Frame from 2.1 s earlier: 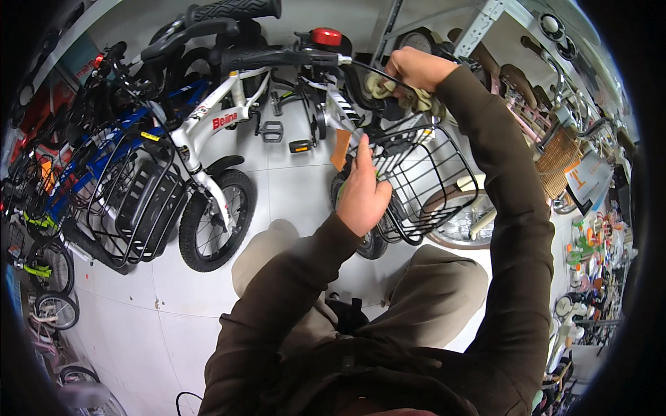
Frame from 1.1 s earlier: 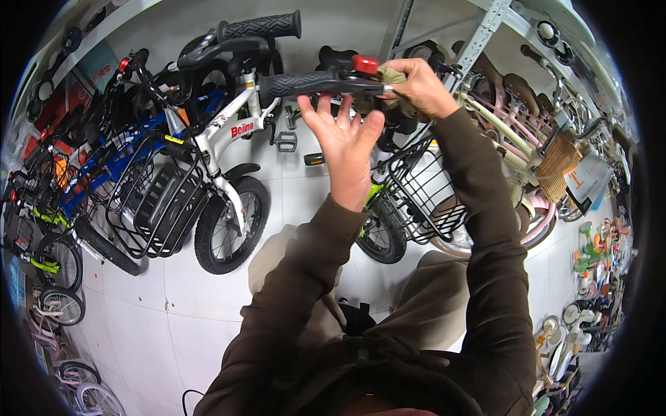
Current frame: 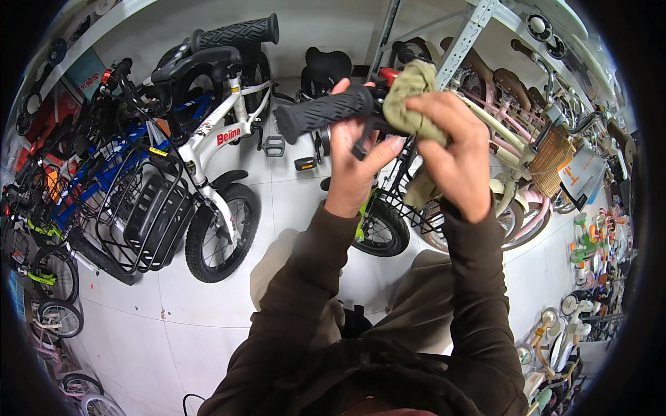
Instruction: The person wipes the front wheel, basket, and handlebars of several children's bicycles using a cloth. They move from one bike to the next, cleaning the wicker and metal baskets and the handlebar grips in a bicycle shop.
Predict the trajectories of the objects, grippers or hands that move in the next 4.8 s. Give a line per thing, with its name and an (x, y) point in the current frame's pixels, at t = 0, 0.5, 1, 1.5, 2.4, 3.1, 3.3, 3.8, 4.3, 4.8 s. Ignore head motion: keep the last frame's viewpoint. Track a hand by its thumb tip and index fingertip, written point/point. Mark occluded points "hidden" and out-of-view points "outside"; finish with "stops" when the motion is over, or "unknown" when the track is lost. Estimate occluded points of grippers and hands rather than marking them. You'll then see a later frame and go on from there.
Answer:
olive green cloth: (412, 106) (426, 120) (356, 70) (368, 94) (364, 112) (422, 82) (419, 105) (422, 102) (503, 95) (457, 85)
child's bicycle with lime green fork, black wire basket and red bell: (375, 161) (380, 165) (385, 167) (374, 168) (374, 155) (369, 150) (367, 152) (371, 162) (373, 176) (374, 176)
left hand: (399, 140)/(348, 80) (370, 128)/(352, 89) (364, 122)/(355, 90) (359, 126)/(325, 89) (224, 104)/(270, 80) (213, 110)/(253, 70) (221, 108)/(261, 75) (337, 111)/(338, 113) (333, 114)/(333, 114) (332, 114)/(331, 116)
right hand: (431, 135)/(416, 101) (450, 155)/(428, 114) (407, 95)/(369, 76) (418, 115)/(385, 93) (362, 98)/(339, 89) (425, 52)/(422, 50) (413, 75)/(400, 67) (419, 70)/(417, 62) (522, 61)/(515, 47) (469, 65)/(460, 69)

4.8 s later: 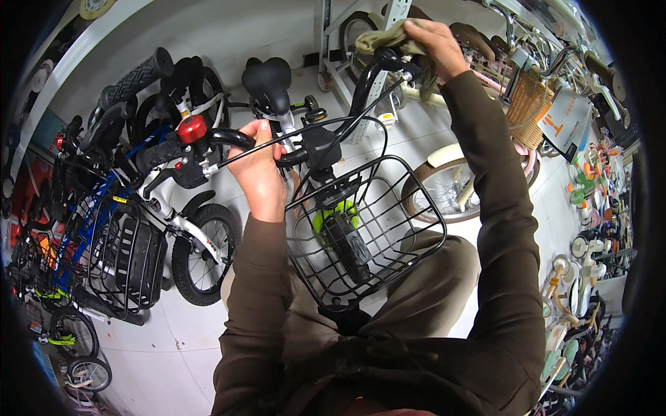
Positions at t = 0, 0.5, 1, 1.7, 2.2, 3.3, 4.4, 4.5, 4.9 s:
olive green cloth: (401, 50) (454, 51) (388, 79) (435, 152) (389, 189) (362, 208) (358, 236) (356, 245) (324, 236)
left hand: (264, 120)/(266, 122) (269, 125)/(272, 126) (268, 115)/(267, 116) (288, 117)/(290, 108) (292, 139)/(281, 133) (321, 165)/(302, 138) (303, 166)/(306, 165) (294, 164)/(297, 167) (291, 167)/(296, 170)
right hand: (408, 24)/(399, 32) (487, 36)/(477, 39) (392, 82)/(388, 65) (463, 107)/(445, 101) (387, 174)/(372, 159) (378, 217)/(368, 219) (342, 229)/(328, 219) (336, 234)/(332, 229) (300, 219)/(294, 219)

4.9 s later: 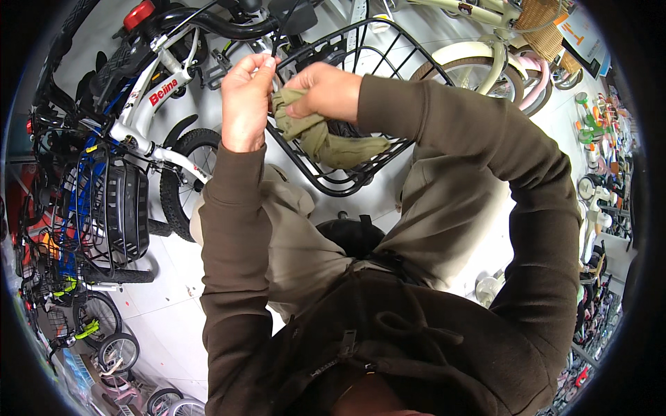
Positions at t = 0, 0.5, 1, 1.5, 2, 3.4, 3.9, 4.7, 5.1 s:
olive green cloth: (321, 133) (328, 147) (376, 146) (349, 119) (367, 127) (384, 108) (363, 107) (318, 113) (336, 121)
left hand: (271, 57)/(278, 61) (273, 56)/(279, 60) (289, 63)/(294, 64) (291, 61)/(295, 64) (289, 59)/(294, 61) (297, 63)/(303, 66) (297, 60)/(299, 64) stops
right hand: (289, 116)/(283, 117) (314, 132)/(309, 130) (378, 128)/(373, 130) (357, 121)/(347, 119) (387, 116)/(365, 126) (400, 116)/(393, 110) (373, 109)/(362, 103) (343, 127)/(318, 107) (338, 107)/(324, 83)

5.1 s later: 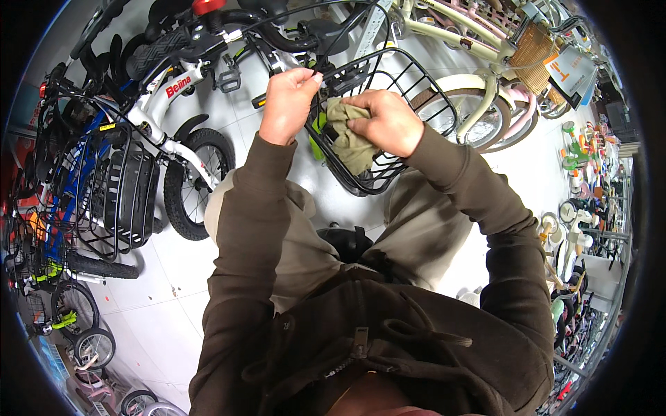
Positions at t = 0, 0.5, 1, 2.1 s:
olive green cloth: (349, 135) (333, 124) (342, 149) (490, 133)
left hand: (321, 74)/(324, 82) (321, 79)/(326, 84) (311, 72)/(319, 83) (309, 67)/(316, 73)
right hand: (353, 123)/(342, 100) (337, 120)/(329, 91) (346, 136)/(337, 124) (520, 122)/(510, 102)

